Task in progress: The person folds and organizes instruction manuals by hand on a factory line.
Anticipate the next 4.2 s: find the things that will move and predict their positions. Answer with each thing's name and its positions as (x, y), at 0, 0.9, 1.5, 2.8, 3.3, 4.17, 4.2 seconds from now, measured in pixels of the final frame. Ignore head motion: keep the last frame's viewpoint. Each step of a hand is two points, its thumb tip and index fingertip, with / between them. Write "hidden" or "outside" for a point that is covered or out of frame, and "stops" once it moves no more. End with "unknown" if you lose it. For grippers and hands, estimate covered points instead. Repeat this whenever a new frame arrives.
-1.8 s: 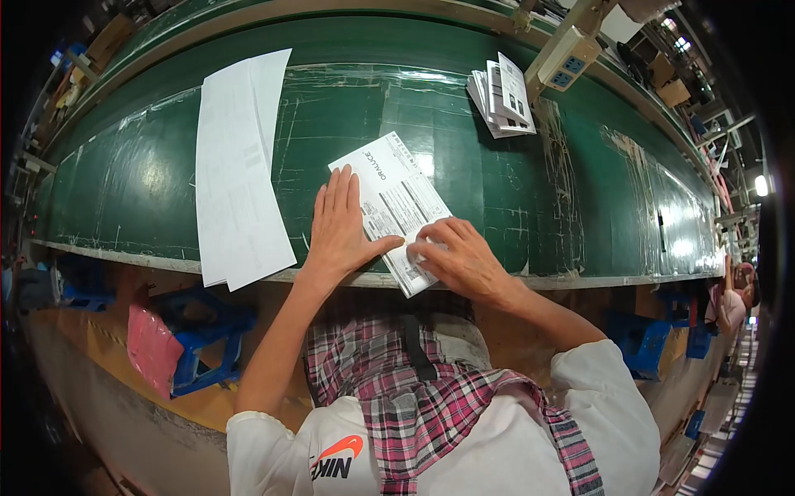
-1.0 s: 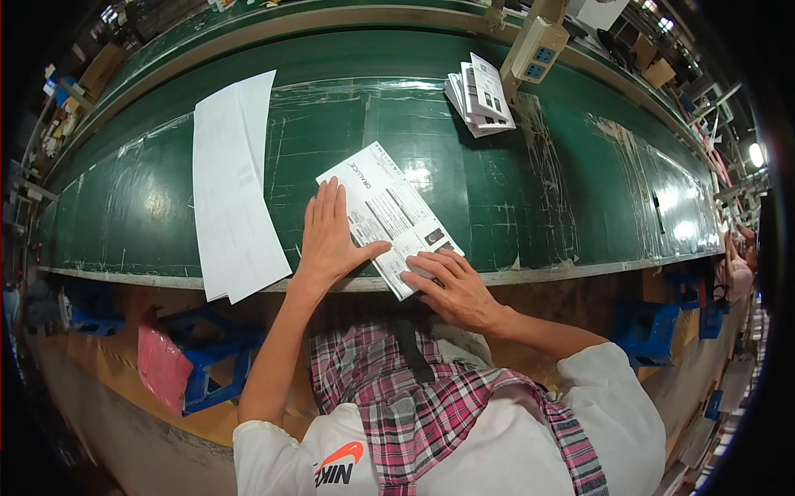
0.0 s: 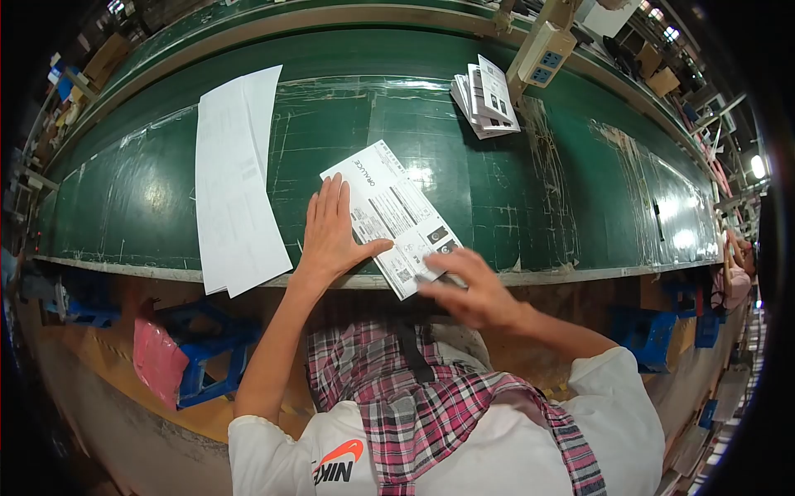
white printed instruction sheet: (391, 216) (392, 215) (392, 216) (379, 163) stops
left hand: (387, 246)/(339, 180) (390, 245)/(340, 181) (390, 245)/(340, 180) (392, 216)/(398, 206) (390, 223)/(425, 216) (393, 242)/(410, 217) (392, 244)/(410, 218)
right hand: (445, 297)/(424, 283) (374, 159)/(364, 151) (372, 162)/(361, 152) (362, 116)/(365, 109) (360, 117)/(361, 108) (383, 170)/(380, 154) (383, 172)/(379, 155)

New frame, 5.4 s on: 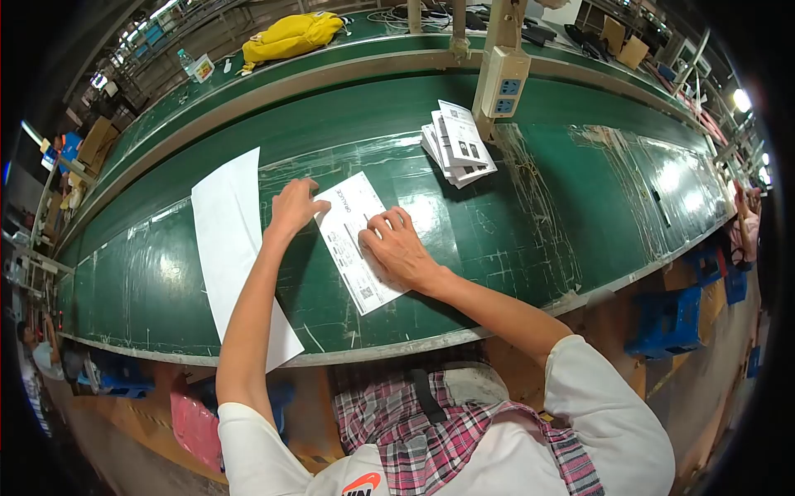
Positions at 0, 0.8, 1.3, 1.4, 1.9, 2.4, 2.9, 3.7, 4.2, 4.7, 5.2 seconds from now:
white printed instruction sheet: (361, 241) (365, 241) (378, 255) (378, 260) (383, 280) (385, 287) stops
left hand: (328, 207)/(311, 190) (314, 198)/(311, 191) (335, 215)/(334, 203) (340, 221)/(335, 198) (371, 318)/(371, 300) (368, 326)/(365, 309) (367, 326)/(365, 308) (375, 320)/(364, 288) (375, 318)/(364, 285) (374, 309)/(365, 279) (373, 282)/(363, 253)
right hand: (371, 247)/(370, 239) (376, 205)/(375, 191) (366, 194)/(355, 173) (364, 198)/(356, 190) (389, 250)/(380, 247) (401, 277)/(390, 272) (401, 279)/(392, 274) (418, 269)/(400, 262) (418, 267)/(402, 263) (415, 274)/(401, 265) (402, 261)/(385, 243)

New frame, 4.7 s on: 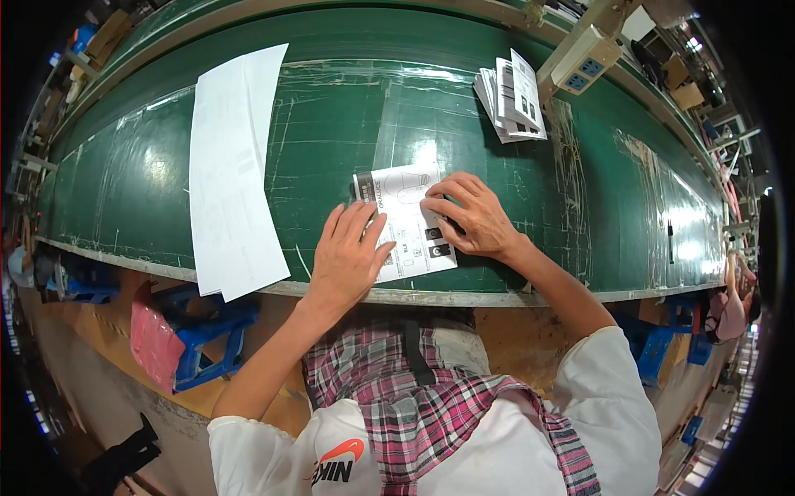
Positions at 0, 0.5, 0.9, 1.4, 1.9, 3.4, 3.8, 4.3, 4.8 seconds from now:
white printed instruction sheet: (404, 223) (404, 222) (405, 223) (406, 223) (407, 221) (392, 181) (392, 193) (411, 245) (401, 218)
left hand: (384, 246)/(383, 209) (390, 214)/(389, 179) (390, 215)/(396, 182) (379, 219)/(379, 180) (371, 217)/(369, 183) (365, 186)/(369, 182) (358, 193)/(369, 177) (399, 219)/(400, 191) (397, 210)/(392, 198)
right hand: (439, 219)/(429, 204) (428, 200)/(416, 175) (422, 198)/(414, 175) (418, 201)/(413, 172) (457, 197)/(463, 165) (424, 183)/(416, 183) (430, 186)/(416, 177) (446, 206)/(418, 213) (440, 202)/(428, 176)

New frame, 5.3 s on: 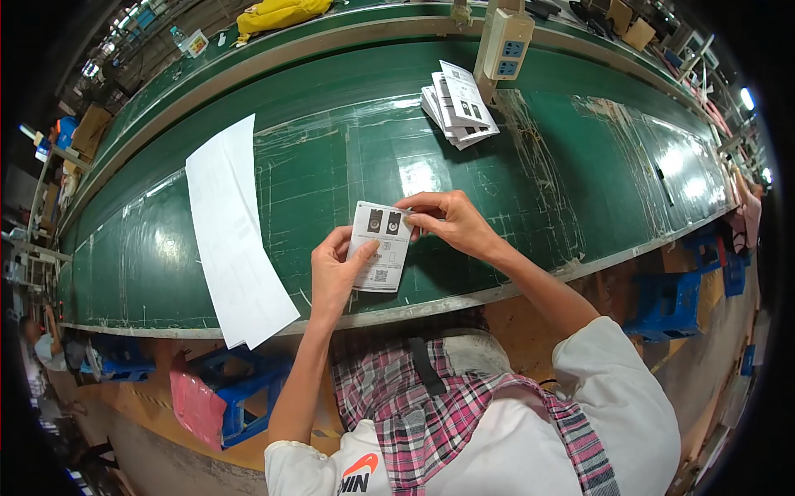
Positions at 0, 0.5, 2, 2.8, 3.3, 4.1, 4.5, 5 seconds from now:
white printed instruction sheet: (379, 247) (385, 245) (402, 249) (450, 127) (457, 112) (460, 99) stops
left hand: (375, 241)/(368, 232) (368, 236)/(371, 231) (347, 257)/(352, 262) (342, 166)/(349, 157) (474, 135)/(469, 105) (347, 239)/(358, 208) (252, 351)/(246, 328) (237, 334)/(232, 335)
right hand: (408, 220)/(394, 210) (411, 222)/(399, 213) (406, 208)/(405, 212) (485, 132)/(477, 133) (485, 113)/(482, 111) (480, 115)/(471, 106) (455, 141)/(434, 131) (349, 242)/(324, 243)

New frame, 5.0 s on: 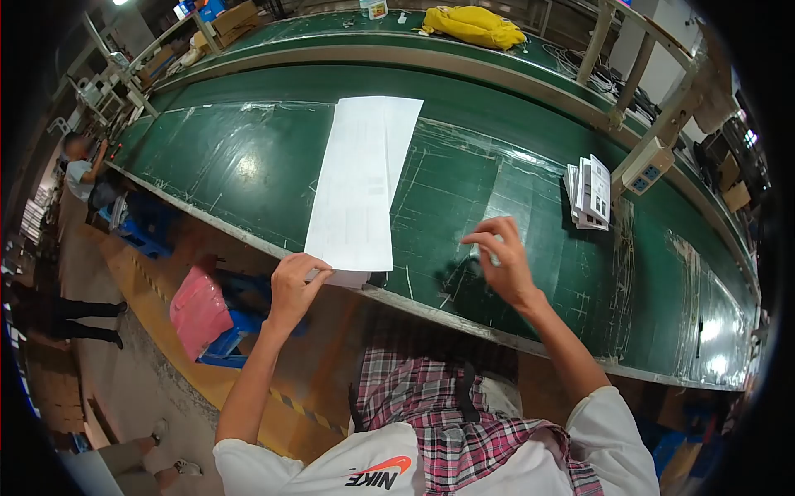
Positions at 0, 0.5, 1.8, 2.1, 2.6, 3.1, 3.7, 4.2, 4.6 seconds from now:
white printed instruction sheet: (355, 182) (359, 193) (466, 251) (482, 234) (474, 236) (484, 242) stops
left hand: (327, 270)/(322, 269) (325, 264)/(329, 265) (456, 274)/(463, 239) (458, 281)/(462, 249) (448, 287)/(452, 249) stops
right hand: (482, 251)/(467, 240) (374, 271)/(372, 243) (522, 268)/(514, 263) (507, 198)/(516, 164) (483, 189)/(476, 168) (496, 200)/(491, 186) stops

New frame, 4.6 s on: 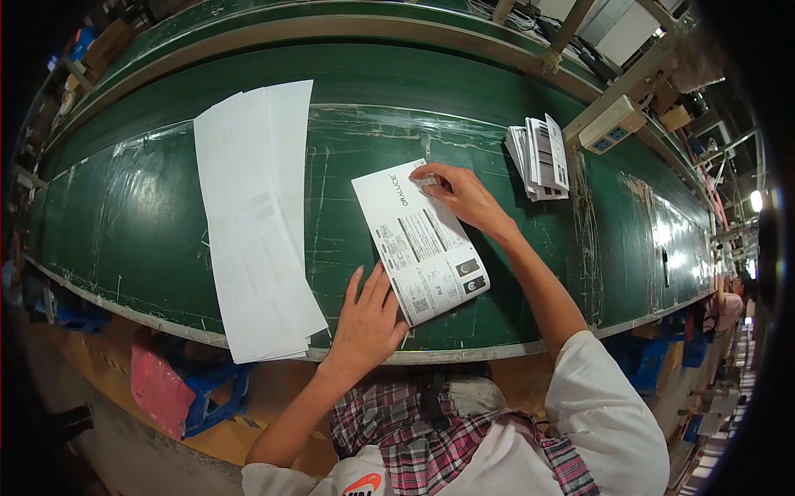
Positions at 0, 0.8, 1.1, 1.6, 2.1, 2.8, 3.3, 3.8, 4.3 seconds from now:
left hand: (404, 325)/(398, 280) (450, 317)/(458, 272) (452, 329)/(458, 283) (450, 327)/(455, 282) (452, 333)/(453, 284) (450, 343)/(467, 299) (464, 346)/(479, 304) (468, 345)/(481, 301) (468, 350)/(474, 302)
right hand: (428, 191)/(417, 177) (426, 191)/(416, 176) (427, 190)/(416, 175) (428, 189)/(418, 175) (427, 188)/(417, 174) (424, 188)/(418, 174) (428, 188)/(418, 176) (430, 191)/(420, 179) (445, 236)/(434, 218)

